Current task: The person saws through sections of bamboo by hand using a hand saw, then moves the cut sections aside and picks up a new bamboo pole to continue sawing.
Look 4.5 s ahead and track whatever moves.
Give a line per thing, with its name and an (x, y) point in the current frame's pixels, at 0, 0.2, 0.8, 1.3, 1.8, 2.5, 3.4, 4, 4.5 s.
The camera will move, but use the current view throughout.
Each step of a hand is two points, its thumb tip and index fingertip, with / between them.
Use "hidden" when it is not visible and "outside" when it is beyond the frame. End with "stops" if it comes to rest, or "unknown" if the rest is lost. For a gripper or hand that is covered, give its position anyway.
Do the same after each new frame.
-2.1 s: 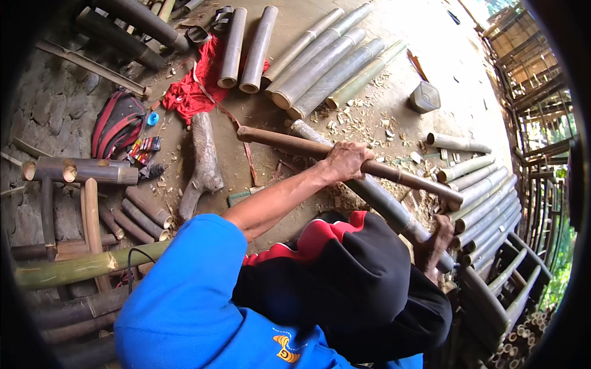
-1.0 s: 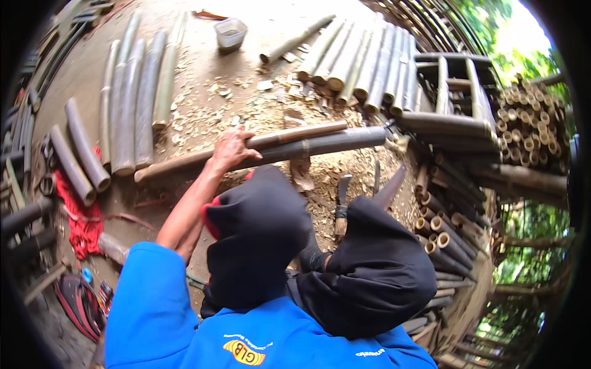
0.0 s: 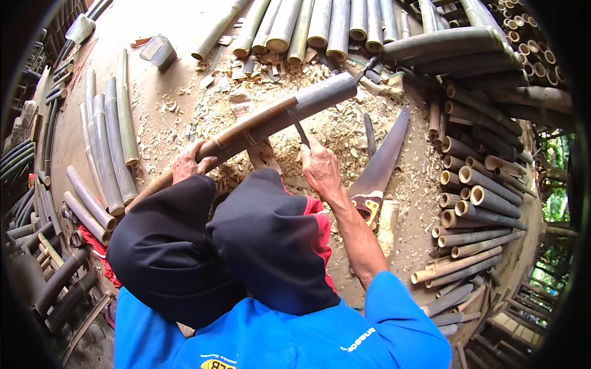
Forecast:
split brown bamboo strip: (212, 148) (211, 149) (181, 131) (338, 20) (347, 52) stops
thick grey bamboo pole: (248, 138) (248, 138) (248, 138) (248, 138) (238, 141) (217, 138) (215, 152) stops
hand saw with orange handle: (379, 171) (379, 171) (379, 171) (379, 171) (379, 171) (372, 175) (301, 173) (253, 190) (222, 165)
curved knife with wrapped handle: (305, 140) (305, 144) (315, 191) stops
left hand: (212, 160)/(202, 142) (212, 160)/(202, 144) (177, 155)/(164, 134) (212, 97)/(211, 46) (215, 165)/(210, 145) (203, 162)/(191, 144) (257, 122)/(236, 118) (251, 115)/(235, 117) (250, 117)/(237, 119)
right hand: (306, 148)/(305, 141) (305, 158)/(310, 149) (291, 148)/(314, 91) (350, 110)/(359, 102) (303, 141)/(325, 130) (365, 204)/(378, 207) (360, 230)/(368, 205) (321, 226)/(323, 194) (298, 191)/(299, 165)

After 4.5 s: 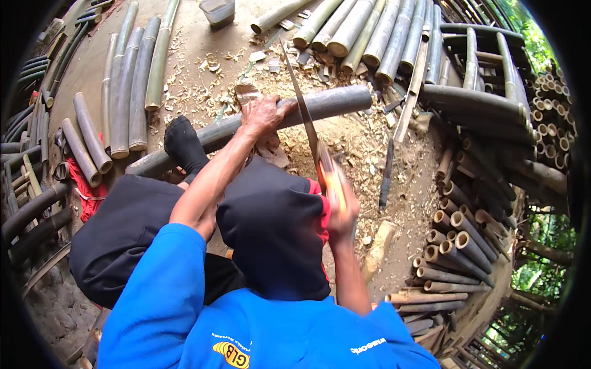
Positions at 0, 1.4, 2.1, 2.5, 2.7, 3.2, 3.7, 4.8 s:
hand saw with orange handle: (314, 143) (322, 151) (328, 177) (322, 168) (320, 127) (308, 99) (314, 122) (331, 188)
left hand: (295, 105)/(278, 101) (283, 125)/(277, 101) (277, 128)/(272, 109) (277, 127)/(270, 109) (284, 123)/(277, 104) (280, 124)/(271, 107) (283, 121)/(274, 103) (277, 122)/(268, 105)
right hand: (333, 188)/(338, 165) (337, 214)/(342, 190) (346, 241)/(348, 215) (336, 230)/(343, 206) (328, 174)/(330, 159) (313, 133)/(315, 122) (323, 166)/(325, 149) (350, 247)/(351, 224)

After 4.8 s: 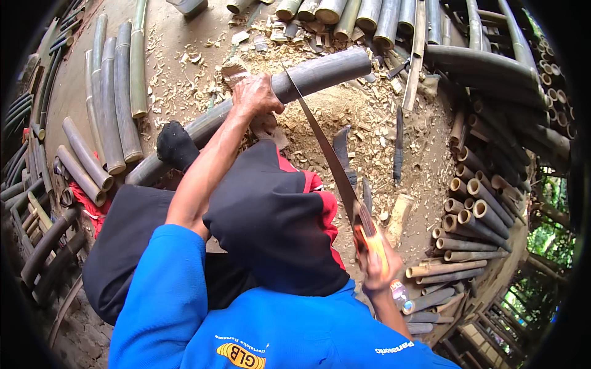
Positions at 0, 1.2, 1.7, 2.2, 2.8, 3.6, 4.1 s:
thick grey bamboo pole: (231, 109) (232, 110) (236, 109) (237, 104) (241, 97) (238, 102) (253, 103)
hand saw with orange handle: (340, 180) (303, 96) (318, 128) (333, 169) (315, 148) (330, 177) (293, 101)
left hand: (275, 105)/(263, 89) (281, 106)/(268, 86) (279, 102)/(266, 82) (274, 108)/(264, 87) (269, 107)/(260, 83) (276, 107)/(263, 87) (323, 77)/(309, 46)
right hand: (367, 236)/(366, 210) (318, 136)/(315, 127) (334, 176)/(332, 160) (353, 216)/(351, 189) (344, 200)/(345, 180) (340, 202)/(343, 178) (307, 129)/(310, 122)

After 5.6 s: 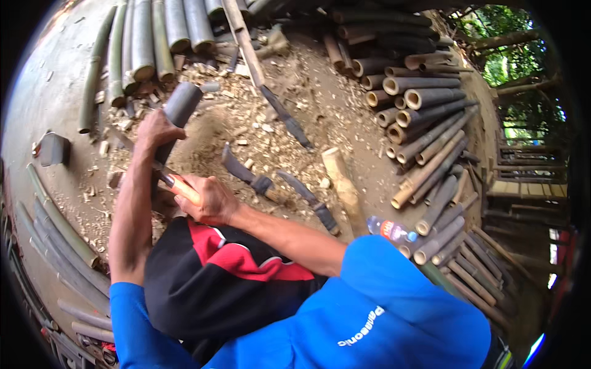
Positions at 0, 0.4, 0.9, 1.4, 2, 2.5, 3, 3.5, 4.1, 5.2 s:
thick grey bamboo pole: (148, 175) (154, 178) (135, 227) (135, 227) (135, 227) (135, 227) (127, 257) (119, 274) (59, 277) (59, 292)
short grey bamboo section: hidden hidden (129, 101) (312, 105) hidden hidden hidden hidden hidden hidden
hand saw with orange handle: (157, 171) (210, 196) (212, 126) (211, 107) stops
left hand: (182, 136)/(163, 125) (185, 138)/(167, 129) (147, 102)/(143, 96) (54, 283)/(39, 242) (99, 278)/(91, 259) (217, 311)/(219, 285) (143, 284)/(115, 274) (179, 301)/(157, 293) (87, 266)/(79, 283) (97, 292)/(110, 285)
right hand: (187, 201)/(182, 184) (244, 221)/(236, 197) (244, 176)/(238, 135) (318, 106)/(307, 99) (277, 170)/(265, 171) (292, 243)/(283, 249) (259, 212)/(258, 212) (261, 208)/(260, 204) (253, 208)/(251, 203) (254, 214)/(253, 208)

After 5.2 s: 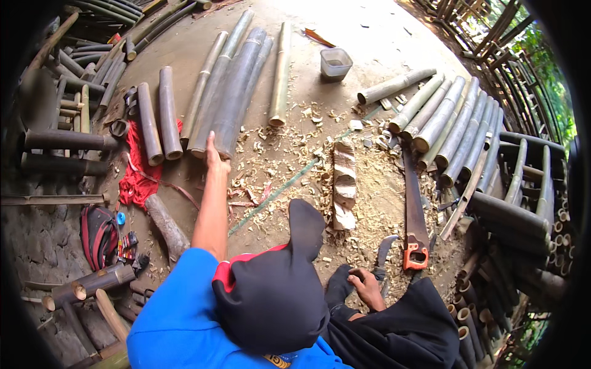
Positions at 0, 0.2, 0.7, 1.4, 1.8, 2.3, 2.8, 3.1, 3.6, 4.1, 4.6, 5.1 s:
split brown bamboo strip: (466, 194) (466, 194) (466, 194) (466, 194) (466, 194) (466, 194) (466, 194) (466, 194) (466, 194) (460, 186) (479, 180) (484, 174)
long brown-grey bamboo pole: (216, 78) (216, 78) (218, 79) (203, 55) (233, 51) (318, 93) (391, 128) (357, 205) (332, 182) (310, 182) (322, 180) (325, 181)
left hand: (212, 130)/(212, 142) (209, 131)/(218, 142) (191, 136)/(192, 152) (162, 86)/(183, 93) (226, 68)/(236, 80) (338, 216)/(341, 197) (335, 148)/(364, 112) (273, 191)/(282, 170) (282, 194)/(291, 168) (282, 192)/(286, 171) (293, 188)/(299, 160) (290, 194)/(292, 176)
right hand: (351, 277)/(351, 274) (351, 278)/(350, 275) (351, 278)/(350, 276) (352, 287)/(351, 284) (372, 260)/(372, 255) (357, 149)/(353, 146) (405, 236)/(426, 204) (405, 241)/(410, 211) (387, 197)/(395, 171) (438, 224)/(450, 227) (461, 220)/(459, 221) (437, 242)/(441, 234)

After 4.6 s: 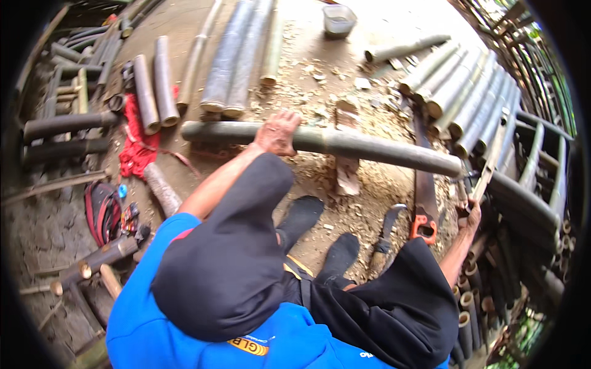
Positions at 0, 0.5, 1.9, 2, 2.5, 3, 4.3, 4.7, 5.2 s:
split brown bamboo strip: (491, 157) (498, 151) (466, 181) stops
long brown-grey bamboo pole: (323, 140) (324, 141) (435, 217) (430, 217) (422, 222) (435, 234) (371, 177) (383, 188) (350, 157)
left hand: (293, 150)/(299, 120) (289, 155)/(292, 137) (346, 199)/(375, 159) (302, 157)/(315, 123) (343, 177)/(355, 137) (386, 205)/(394, 166) (312, 186)/(324, 160) (328, 179)/(320, 176) (308, 170)/(320, 147)
right hand: (470, 197)/(469, 197) (445, 217)/(449, 209) (406, 213)/(404, 201) (429, 218)/(426, 207) (454, 253)/(444, 241) (467, 275)/(463, 259) (384, 188)/(377, 175) (415, 199)/(406, 183) (380, 190)/(380, 182)

